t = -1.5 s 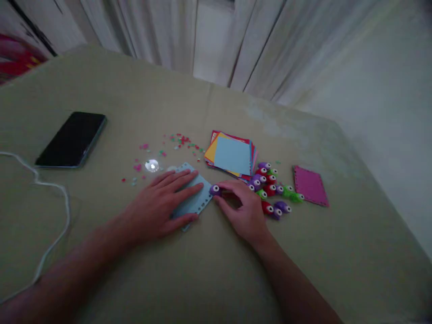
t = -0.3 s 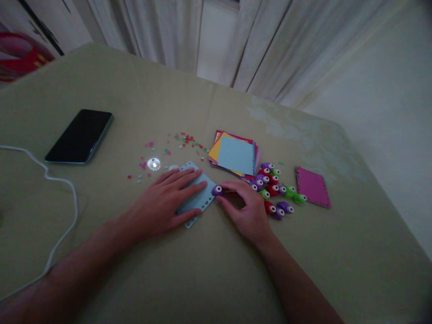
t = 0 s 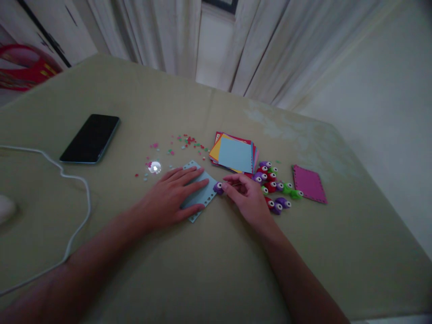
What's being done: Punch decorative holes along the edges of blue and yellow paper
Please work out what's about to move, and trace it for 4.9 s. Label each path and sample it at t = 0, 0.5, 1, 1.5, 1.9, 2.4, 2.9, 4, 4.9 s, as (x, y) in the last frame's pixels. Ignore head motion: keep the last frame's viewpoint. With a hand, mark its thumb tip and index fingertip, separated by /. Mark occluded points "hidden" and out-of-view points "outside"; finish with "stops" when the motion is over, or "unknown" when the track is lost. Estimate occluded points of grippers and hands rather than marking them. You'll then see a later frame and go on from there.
light blue paper sheet with punched edges: (196, 190) (196, 190) (196, 190) (196, 190) (196, 190) (196, 190) (194, 191) (210, 158) (220, 162)
purple craft punch: (219, 188) (217, 190) (218, 191) (218, 190) (218, 191) (219, 191) hidden (276, 183) (276, 183)
left hand: (202, 205)/(209, 181) (202, 204)/(208, 181) (203, 204)/(211, 183) (203, 203)/(211, 183) (203, 203)/(211, 183) (201, 202)/(209, 181) (195, 187)/(192, 167) (203, 182)/(197, 174) (204, 184)/(202, 190)
right hand: (221, 183)/(223, 180) (218, 181)/(221, 183) (218, 181)/(222, 183) (216, 182)/(223, 190) (215, 184)/(225, 193) (220, 187)/(223, 184) (233, 178)/(232, 180) (229, 182)/(226, 187) (234, 178)/(240, 192)

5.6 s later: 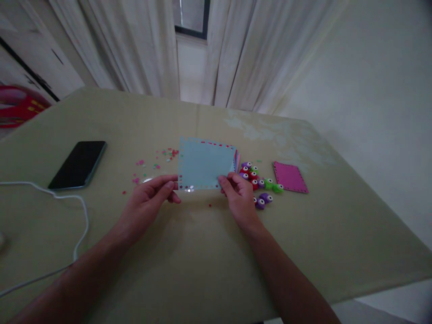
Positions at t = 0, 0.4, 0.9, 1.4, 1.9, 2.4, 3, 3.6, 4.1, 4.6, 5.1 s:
light blue paper sheet with punched edges: (205, 166) (201, 167) (197, 167) (187, 174) (191, 175) (185, 169) (207, 242) (206, 267) (206, 280) stops
bunch of colorful craft punches: (256, 184) (256, 184) (256, 184) (256, 184) (256, 184) (256, 184) (250, 182) (250, 184) (250, 183) (252, 193) (233, 208)
left hand: (178, 182)/(181, 178) (183, 190)/(184, 184) (188, 196)/(187, 195) unknown
right hand: (219, 176)/(224, 187) (216, 178)/(222, 191) (211, 181)/(215, 192) (203, 188)/(208, 198) (203, 189)/(208, 202) (274, 180)/(272, 175) (261, 172)/(259, 167) (261, 173)/(259, 167) (253, 171)/(248, 161) (252, 182)/(243, 174) (231, 196)/(224, 184)

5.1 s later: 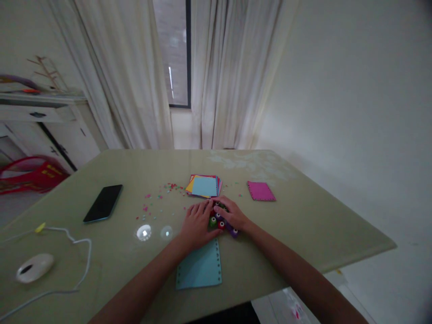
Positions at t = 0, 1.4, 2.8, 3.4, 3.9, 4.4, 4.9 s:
light blue paper sheet with punched edges: (199, 262) (199, 262) (199, 262) (199, 262) (191, 228) (193, 221) (195, 221)
purple craft punch: hidden hidden (181, 207) (183, 210) (218, 208) (218, 212) (217, 212)
bunch of colorful craft punches: (219, 219) (174, 208) (160, 204) stops
left hand: (220, 227)/(214, 201) (177, 217)/(177, 197) unknown
right hand: (213, 206)/(209, 200) (176, 215)/(177, 196) unknown

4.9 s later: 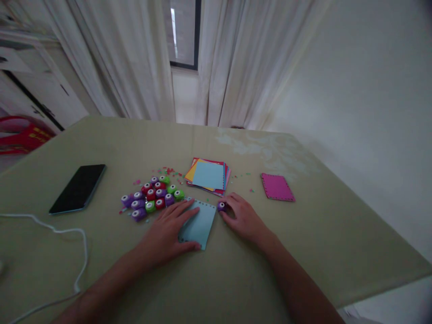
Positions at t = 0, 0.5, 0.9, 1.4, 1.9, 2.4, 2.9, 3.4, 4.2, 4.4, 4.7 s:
light blue paper sheet with punched edges: (194, 222) (191, 213) (192, 214) (192, 215) (193, 215) (195, 214) (198, 216) stops
purple craft punch: (221, 206) (219, 211) (215, 216) (213, 221) (209, 225) (209, 227) (215, 231) stops
left hand: (197, 244)/(198, 209) (198, 221)/(194, 202) (199, 222)/(196, 203) (199, 222)/(196, 203) (199, 224)/(197, 206) (196, 227)/(200, 204) (197, 236)/(205, 215) (199, 236)/(208, 216) (198, 242)/(212, 226) stops
right hand: (222, 212)/(217, 205) (216, 217)/(217, 209) (212, 223)/(214, 213) (213, 228)/(213, 217) (212, 231)/(210, 224) (211, 234)/(210, 226) (218, 236)/(214, 230) (220, 237)/(217, 229) (221, 238)/(218, 230) (221, 238)/(218, 230) (219, 233)/(222, 228)

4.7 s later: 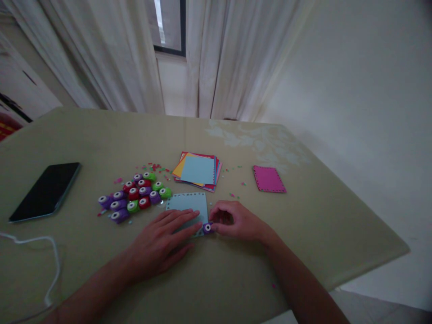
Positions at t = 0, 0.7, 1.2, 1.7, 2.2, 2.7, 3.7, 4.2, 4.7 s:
purple craft punch: (208, 229) (206, 229) (205, 229) (205, 228) (205, 228) (206, 228) (209, 228) (212, 227) (232, 196)
left hand: (187, 240)/(203, 225) (191, 240)/(203, 233) (191, 241)/(204, 233) (191, 243)/(203, 234) (189, 247)/(203, 240) (189, 248)/(208, 241) (190, 247)/(213, 239) (189, 248)/(211, 242) (189, 248)/(210, 243)
right hand: (208, 230)/(211, 224) (201, 232)/(214, 225) (199, 234)/(214, 226) (198, 233)/(214, 225) (198, 232)/(214, 226) (203, 229)/(217, 225) (205, 229)/(219, 227) (211, 230)/(214, 226) (231, 216)/(227, 212)

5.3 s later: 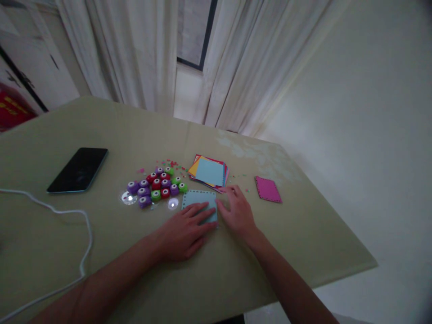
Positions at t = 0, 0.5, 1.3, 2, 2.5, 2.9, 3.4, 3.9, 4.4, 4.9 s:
green craft punch: (182, 187) (196, 187) (223, 210) (222, 210) (221, 212) stops
left hand: (204, 239)/(219, 226) (206, 253)/(218, 228) (205, 246)/(218, 220) stops
right hand: (219, 199)/(218, 190) (195, 193)/(195, 185) (223, 216)/(222, 208) (222, 216)/(222, 209) (221, 218)/(220, 210) stops

